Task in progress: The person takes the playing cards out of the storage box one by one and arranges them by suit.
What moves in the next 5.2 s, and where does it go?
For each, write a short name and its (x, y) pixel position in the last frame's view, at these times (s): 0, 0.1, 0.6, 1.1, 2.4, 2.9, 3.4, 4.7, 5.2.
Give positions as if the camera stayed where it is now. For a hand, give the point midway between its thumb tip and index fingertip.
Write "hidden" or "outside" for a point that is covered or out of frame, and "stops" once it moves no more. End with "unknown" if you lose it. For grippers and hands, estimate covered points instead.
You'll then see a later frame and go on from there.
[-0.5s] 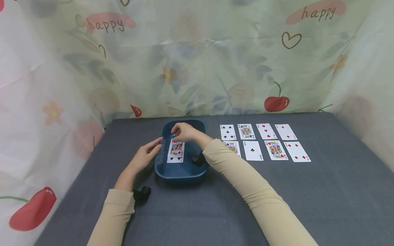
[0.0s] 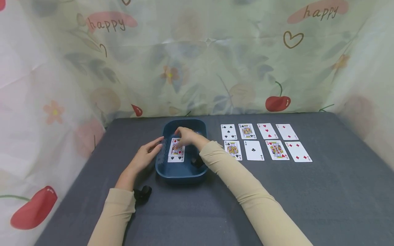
diamonds face card: (177, 148) (177, 148) (177, 147) (177, 142) (202, 134) (221, 136) (247, 143) (309, 168) (313, 175)
right hand: (176, 140) (177, 140) (179, 142) (178, 133) (203, 124) (221, 125) (245, 132) (302, 155) (306, 163)

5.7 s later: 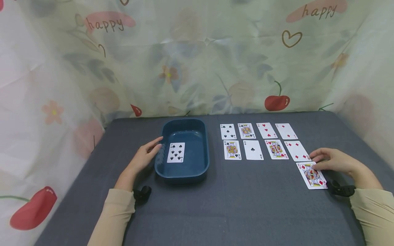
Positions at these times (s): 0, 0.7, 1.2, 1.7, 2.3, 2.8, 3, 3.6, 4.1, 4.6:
seven of spades card: (176, 152) (176, 152) (176, 152) (176, 152) (176, 152) (176, 152) (176, 152) (176, 152) (173, 145) (180, 140)
right hand: (305, 161) (283, 146) (242, 141) (202, 137) (176, 136) (173, 140) (174, 144) (177, 147) (174, 136) (181, 130)

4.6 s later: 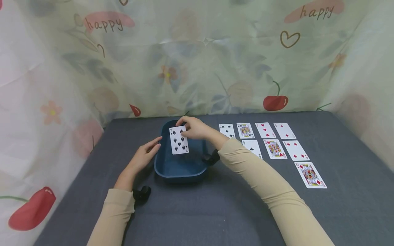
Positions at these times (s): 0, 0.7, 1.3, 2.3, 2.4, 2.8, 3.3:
seven of spades card: (179, 140) (201, 134) (214, 137) (234, 168) (234, 170) stops
right hand: (180, 130) (201, 124) (215, 128) (233, 157) (234, 159) (236, 161) unknown

